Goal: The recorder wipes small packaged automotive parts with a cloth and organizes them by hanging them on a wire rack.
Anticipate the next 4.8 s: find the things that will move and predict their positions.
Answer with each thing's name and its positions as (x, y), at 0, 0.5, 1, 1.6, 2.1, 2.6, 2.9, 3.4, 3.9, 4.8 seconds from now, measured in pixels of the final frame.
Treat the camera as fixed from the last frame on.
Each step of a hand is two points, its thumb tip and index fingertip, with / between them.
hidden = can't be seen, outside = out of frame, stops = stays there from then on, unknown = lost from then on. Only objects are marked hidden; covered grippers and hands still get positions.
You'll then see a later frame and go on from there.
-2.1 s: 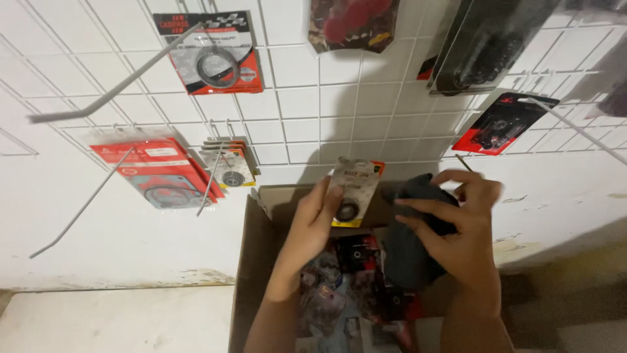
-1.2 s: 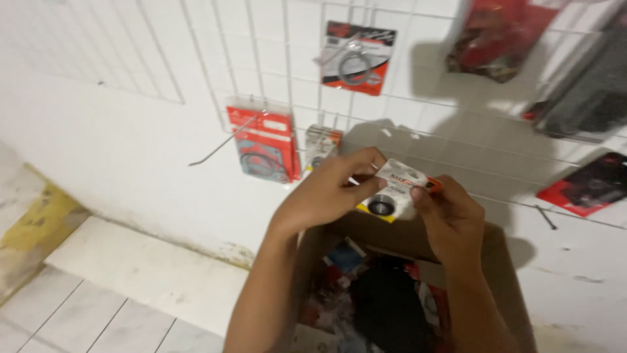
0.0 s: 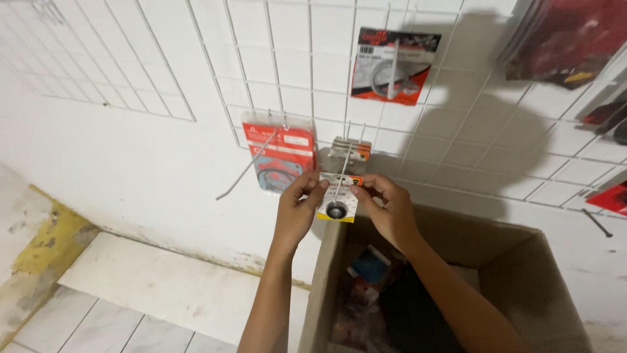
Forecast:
small white and yellow carded seal pack: (339, 198) (343, 179) stops
dark grey cloth: (416, 314) (416, 314) (416, 314) (416, 314) (416, 314) (416, 314) (416, 314) (439, 327) (471, 296) (546, 209)
left hand: (326, 185)/(328, 182) (330, 164)/(326, 162) (331, 159)/(326, 158) (329, 161)/(324, 159) (330, 159)/(321, 161) (322, 197)/(317, 198) (382, 265)/(379, 263) (436, 274)/(423, 274) (413, 331)/(406, 313) (496, 178)/(490, 181)
right hand: (350, 189)/(352, 184) (354, 168)/(360, 155) (354, 165)/(362, 159) (363, 165)/(364, 162) (373, 165)/(371, 163) (406, 180)/(406, 180) (407, 277)/(414, 263) (436, 304)/(432, 293) (466, 283)/(470, 257) (553, 224)/(585, 194)

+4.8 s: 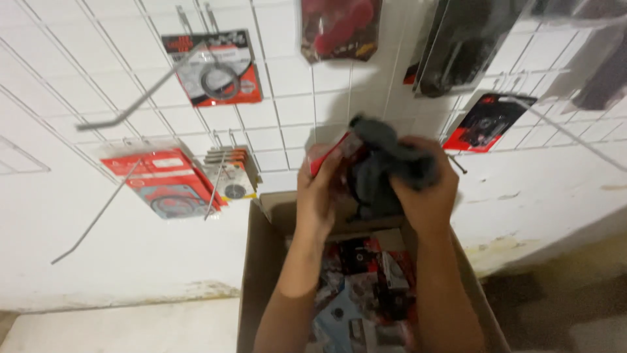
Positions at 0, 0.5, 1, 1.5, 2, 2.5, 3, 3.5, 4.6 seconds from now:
dark grey cloth: (384, 167) (377, 145) hidden (364, 175) (327, 218) (318, 210) (270, 181) (279, 166) (316, 163)
red and clear blister pack: (336, 162) (334, 180) (323, 187) (308, 195) (308, 181) (330, 183) (328, 190) (327, 205) (345, 219)
left hand: (336, 152)/(336, 156) (311, 176)/(304, 169) (317, 189)/(323, 165) (290, 182)/(296, 151) (322, 194)/(303, 152) (341, 191)/(337, 161) (306, 177)/(338, 177) (316, 181)/(351, 178) (329, 182)/(344, 177)
right hand: (395, 177)/(405, 145) (389, 175)/(409, 151) (335, 232)/(338, 196) (422, 173)/(403, 164) (367, 197)/(355, 199) (351, 232)/(363, 186) (345, 243)/(327, 228) (362, 231)/(349, 222) (387, 211)/(375, 201)

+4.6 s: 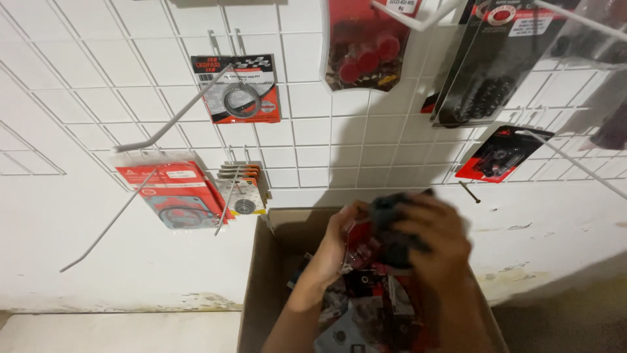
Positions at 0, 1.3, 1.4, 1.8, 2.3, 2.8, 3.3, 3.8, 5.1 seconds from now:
dark grey cloth: (397, 227) (357, 246) (367, 232) (390, 229) (370, 239) (382, 232) (356, 255) (383, 230) (364, 240)
red and clear blister pack: (361, 241) (346, 254) (345, 255) (352, 244) (351, 245) (350, 246) (352, 225) (352, 242) (352, 237)
left hand: (348, 203)/(360, 197) (340, 206)/(369, 210) (338, 205)/(367, 210) (347, 207)/(361, 210) (341, 197)/(367, 199) (343, 205)/(367, 208) (357, 192)/(376, 204) (350, 202)/(373, 208) (339, 199)/(366, 199)
right hand: (406, 237)/(395, 226) (357, 276)/(348, 256) (379, 253)/(379, 221) (393, 247)/(385, 231) (374, 275)/(361, 253) (380, 254)/(379, 249) (354, 289)/(351, 272) (376, 250)/(378, 245) (362, 255)/(353, 259)

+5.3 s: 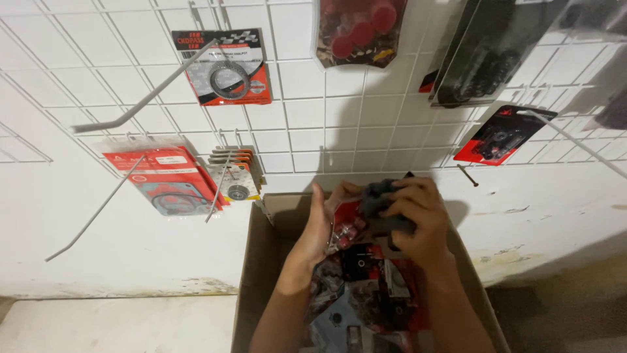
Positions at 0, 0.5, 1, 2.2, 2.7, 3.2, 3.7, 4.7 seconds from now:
dark grey cloth: (386, 206) (361, 226) (366, 218) (359, 228) (361, 220) (340, 254) (371, 212) (352, 221)
red and clear blister pack: (348, 224) (348, 236) (348, 247) (328, 206) (324, 207) (322, 207) (342, 218) (344, 245)
left hand: (310, 183)/(365, 189) (339, 183)/(375, 188) (332, 192)/(359, 195) (296, 179)/(333, 169) (288, 191)/(332, 172) (280, 190)/(309, 176) (303, 176)/(338, 176) (338, 188)/(366, 194)
right hand: (390, 221)/(387, 218) (362, 253)/(359, 241) (370, 243)/(369, 232) (378, 257)/(371, 247) (374, 244)/(369, 235) (335, 276)/(338, 269) (348, 264)/(351, 251) (354, 231)/(338, 227)

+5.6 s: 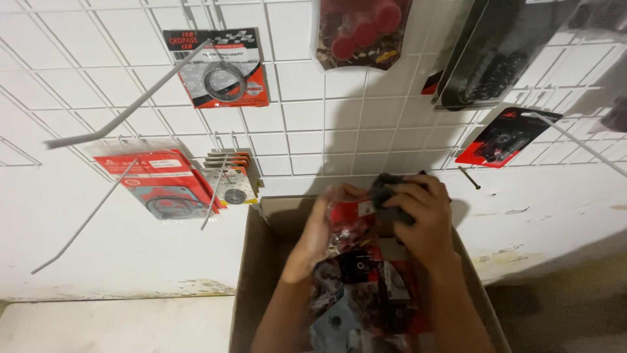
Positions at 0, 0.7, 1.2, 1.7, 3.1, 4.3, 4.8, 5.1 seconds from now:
dark grey cloth: (394, 199) (365, 230) (365, 218) (385, 214) (404, 207) (347, 243) (347, 244) (354, 237)
red and clear blister pack: (351, 224) hidden hidden (350, 228) (353, 212) (359, 205) (373, 207) (340, 243)
left hand: (328, 189)/(352, 191) (337, 184)/(348, 194) (337, 187)/(362, 185) (324, 191)/(356, 188) (317, 185)/(336, 191) (343, 196)/(359, 193) (362, 219)/(375, 205) (360, 212)/(365, 205)
right hand: (395, 215)/(387, 206) (367, 238)/(360, 226) (366, 229)/(358, 221) (387, 213)/(378, 210) (410, 204)/(401, 182) (347, 247)/(344, 224) (353, 251)/(342, 240) (363, 237)/(347, 222)

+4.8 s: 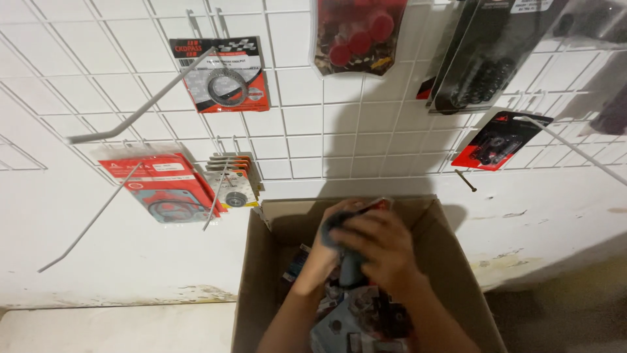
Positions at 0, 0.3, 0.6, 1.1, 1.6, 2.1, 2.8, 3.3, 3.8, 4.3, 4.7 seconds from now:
dark grey cloth: (346, 245) (353, 237) (380, 212) (363, 241) (351, 243) (348, 254) (359, 241) (348, 249) (360, 218) (388, 209) (365, 218)
red and clear blister pack: (372, 209) (340, 244) (351, 233) (330, 214) (331, 204) (345, 209) (381, 206) (365, 208) (346, 233) (349, 223) (337, 218)
left hand: (361, 221)/(374, 206) (360, 213)/(365, 206) (351, 198)/(360, 205) (341, 194)/(349, 191) (340, 202)/(347, 201) (336, 206)/(339, 187) (353, 212)/(360, 194) (361, 194)/(374, 196) (349, 197)/(367, 191) (345, 202)/(361, 197) (338, 195)/(345, 185)
right hand: (352, 252)/(341, 241) (362, 238)/(346, 223) (386, 215)/(370, 200) (368, 228)/(347, 220) (362, 245)/(338, 227) (355, 265)/(334, 248) (366, 246)/(348, 225) (347, 246)/(330, 241) (381, 236)/(357, 213) (397, 218)/(381, 188) (371, 221)/(363, 197)

